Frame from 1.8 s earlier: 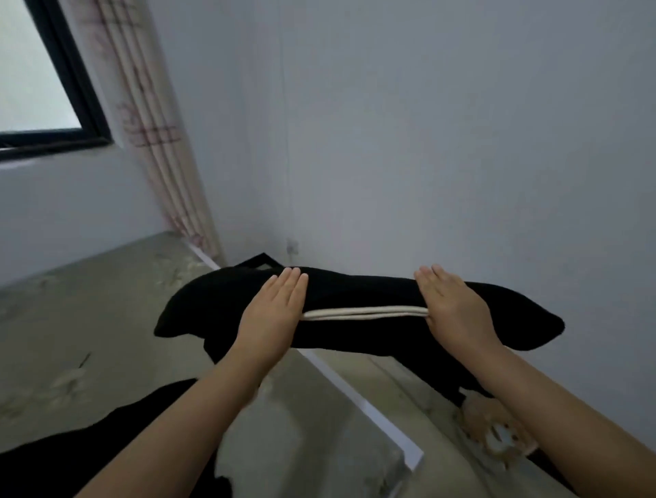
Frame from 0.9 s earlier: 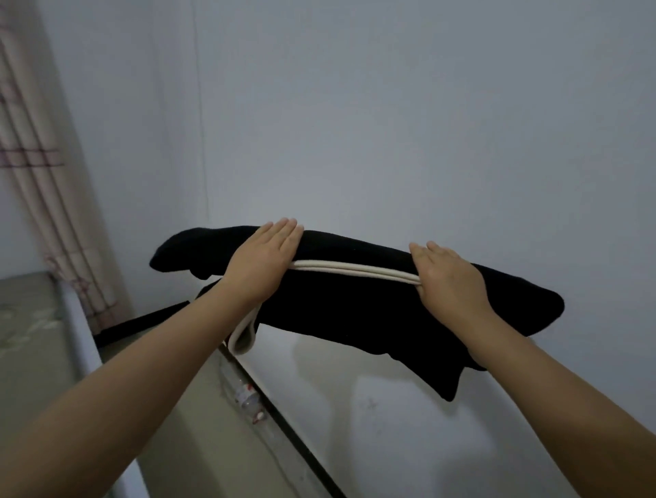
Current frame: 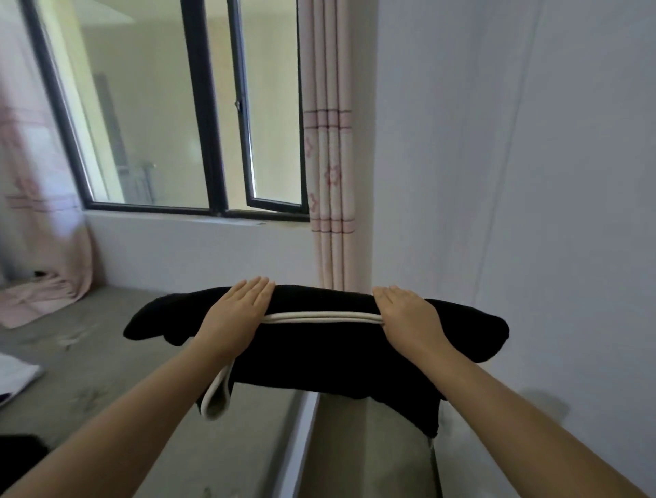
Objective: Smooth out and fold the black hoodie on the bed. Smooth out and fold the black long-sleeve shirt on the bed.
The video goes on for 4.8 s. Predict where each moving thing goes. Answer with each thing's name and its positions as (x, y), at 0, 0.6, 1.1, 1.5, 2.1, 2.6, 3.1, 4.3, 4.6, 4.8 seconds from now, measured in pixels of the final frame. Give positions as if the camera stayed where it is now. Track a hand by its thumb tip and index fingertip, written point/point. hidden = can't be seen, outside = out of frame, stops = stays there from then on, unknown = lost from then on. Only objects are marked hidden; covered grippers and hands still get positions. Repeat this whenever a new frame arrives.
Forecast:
black hoodie with cream trim: (323, 344) (277, 270) (278, 285) (266, 293) (275, 311) (275, 310) (272, 313) (250, 313) stops
left hand: (255, 303)/(272, 268) (239, 255)/(247, 236) (248, 279)/(253, 267) (237, 285)/(244, 275) (256, 296)/(257, 292) (266, 302)/(266, 301) (240, 299)/(240, 291) (219, 387)/(201, 391) (205, 490)/outside outside
right hand: (399, 347)/(386, 312) (316, 269)/(309, 251) (307, 289)/(300, 276) (292, 300)/(287, 290) (291, 299)/(290, 298) (284, 309)/(286, 307) (295, 312)/(297, 315) (240, 354)/(233, 352) (213, 416)/(198, 414) (178, 463)/(161, 459)

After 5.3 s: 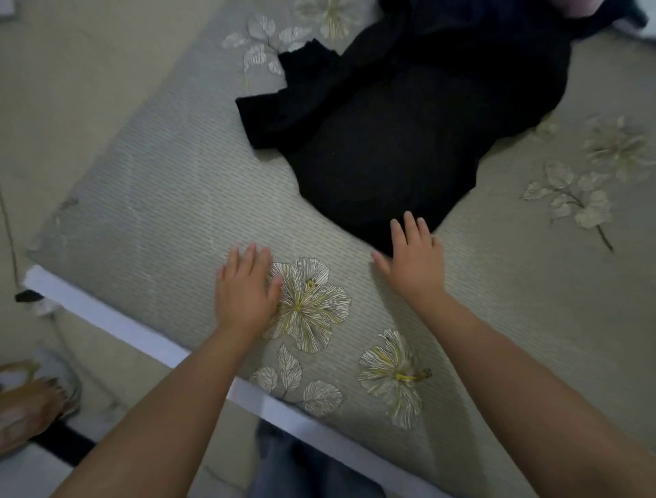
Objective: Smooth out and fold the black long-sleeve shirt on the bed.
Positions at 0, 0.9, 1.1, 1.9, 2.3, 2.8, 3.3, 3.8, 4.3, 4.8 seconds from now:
black long-sleeve shirt: (395, 133) (391, 197) (395, 219) (381, 227) (384, 223) (394, 224) outside hidden hidden hidden
left hand: (277, 272)/(262, 243) (298, 285)/(297, 290) (294, 293)/(284, 287) (257, 311)/(269, 281) (232, 244)/(241, 230) (266, 221)/(288, 209) unknown
right hand: (376, 249)/(395, 217) (397, 370)/(390, 389) (396, 386)/(398, 394) (372, 321)/(398, 296) (386, 318)/(396, 315) (526, 270)/(517, 278) unknown

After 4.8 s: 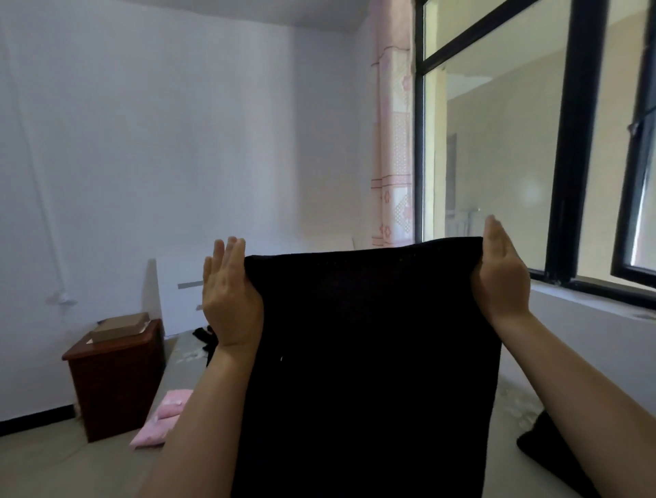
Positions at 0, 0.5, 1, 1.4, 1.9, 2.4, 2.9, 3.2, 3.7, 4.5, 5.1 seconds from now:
black long-sleeve shirt: (369, 375) (460, 460) outside outside outside outside outside outside outside outside outside
left hand: (241, 261)/(242, 246) (215, 315)/(219, 268) (275, 382)/(274, 334) (271, 473)/(267, 451) (261, 483)/(259, 476) outside outside outside outside outside outside
right hand: (484, 247)/(493, 217) (575, 256)/(584, 217) (593, 330)/(588, 293) (450, 409)/(442, 381) (403, 447)/(396, 424) (376, 481)/(372, 473) (363, 482)/(362, 471) outside outside outside outside

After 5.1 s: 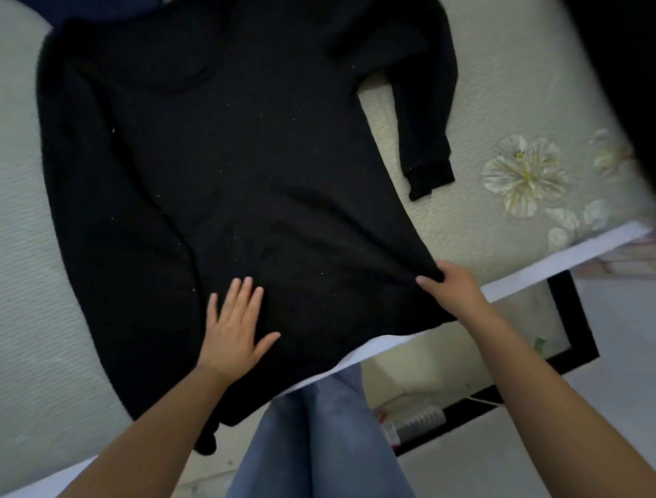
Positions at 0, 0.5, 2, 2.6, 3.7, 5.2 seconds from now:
black long-sleeve shirt: (261, 195) (267, 218) (229, 200) (195, 203) (244, 207) (242, 220)
left hand: (281, 317)/(250, 310) (191, 366)/(168, 330) outside outside (117, 394)/(83, 360) outside
right hand: (417, 277)/(420, 272) (386, 302)/(389, 265) (117, 274)/(120, 244) (146, 336)/(154, 308) (233, 354)/(243, 310) (110, 324)/(124, 315)

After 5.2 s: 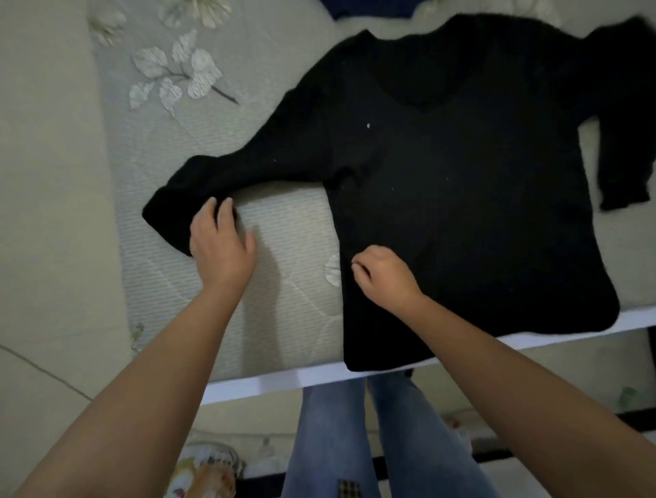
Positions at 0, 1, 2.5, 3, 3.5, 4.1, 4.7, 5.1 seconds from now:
black long-sleeve shirt: (461, 200) (473, 157) (461, 199) (457, 192) (459, 181) (454, 190) (437, 194) (533, 150)
left hand: (246, 229)/(221, 200) (309, 72)/(306, 95) (376, 193)/(375, 199) (371, 110)/(369, 74) (302, 97)/(290, 100) (396, 163)/(359, 174) (434, 186)/(414, 151) (409, 167)/(389, 142)
right hand: (354, 262)/(353, 258) (434, 170)/(424, 169) (578, 151)/(558, 160) (562, 146)/(563, 142) (535, 90)/(537, 88) (493, 149)/(497, 120) (633, 178)/(645, 182) (632, 63)/(642, 27)

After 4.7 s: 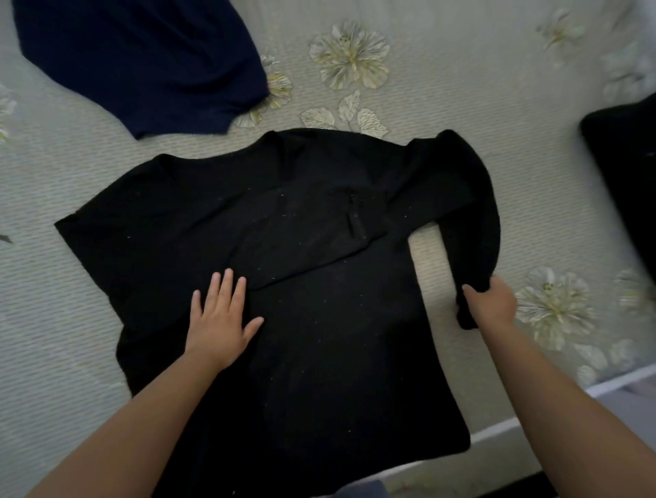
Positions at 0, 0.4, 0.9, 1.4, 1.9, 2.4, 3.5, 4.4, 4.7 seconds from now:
black long-sleeve shirt: (287, 303) (287, 327) (268, 321) (271, 317) (273, 300) (279, 304) (279, 304) (277, 344) (276, 328)
left hand: (260, 312)/(237, 272) (210, 308)/(190, 276) (144, 333)/(107, 334) (122, 274)/(125, 279) (141, 243)/(147, 248) (131, 269)/(102, 250) (246, 381)/(233, 340) (294, 461)/(282, 434) (320, 486)/(286, 445)
right hand: (467, 285)/(481, 286) (374, 230)/(386, 185) (297, 285)/(298, 262) (366, 244)/(365, 240) (350, 150)/(351, 143) (313, 229)/(314, 198) (376, 339)/(369, 301) (399, 357)/(393, 317) (356, 407)/(328, 368)

